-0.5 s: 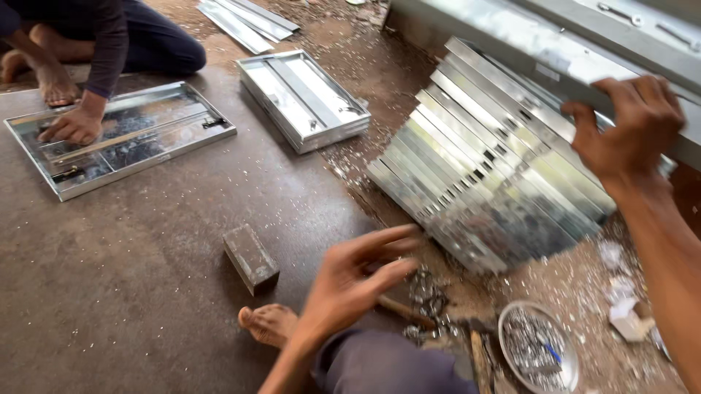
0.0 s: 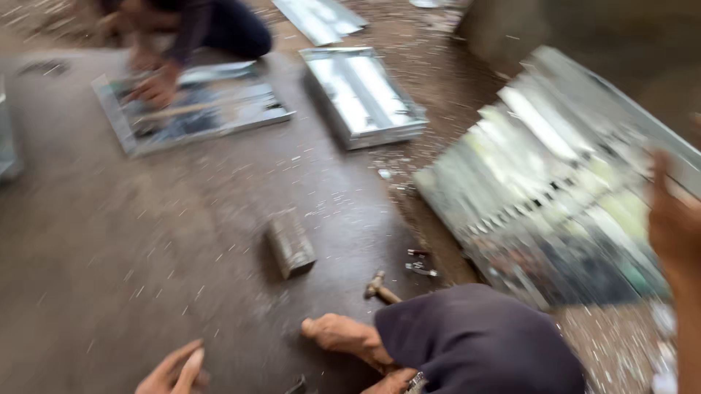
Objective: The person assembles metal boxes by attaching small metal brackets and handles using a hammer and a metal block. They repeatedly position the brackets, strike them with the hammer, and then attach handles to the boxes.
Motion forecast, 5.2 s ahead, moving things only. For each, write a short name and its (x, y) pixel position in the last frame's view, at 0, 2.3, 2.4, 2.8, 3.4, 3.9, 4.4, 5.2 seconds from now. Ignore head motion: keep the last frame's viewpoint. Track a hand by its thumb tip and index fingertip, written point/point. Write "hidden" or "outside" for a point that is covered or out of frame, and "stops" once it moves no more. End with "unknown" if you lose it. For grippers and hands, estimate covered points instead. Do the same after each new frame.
sheet metal box lid with center rib: (363, 90) (355, 119) (338, 126) (286, 260) (265, 277) (264, 278) (278, 275) (276, 266)
wooden-handled hammer: (387, 293) (387, 293) (387, 293) (387, 293) (387, 293) (437, 237) (395, 222) (395, 263)
right hand: (369, 300)/(371, 285) (354, 179)/(353, 179) (364, 205)/(363, 209) (387, 298)/(379, 287) (412, 347)/(418, 326) (456, 278)/(450, 271) (409, 236)/(401, 235) (361, 290)/(357, 277)

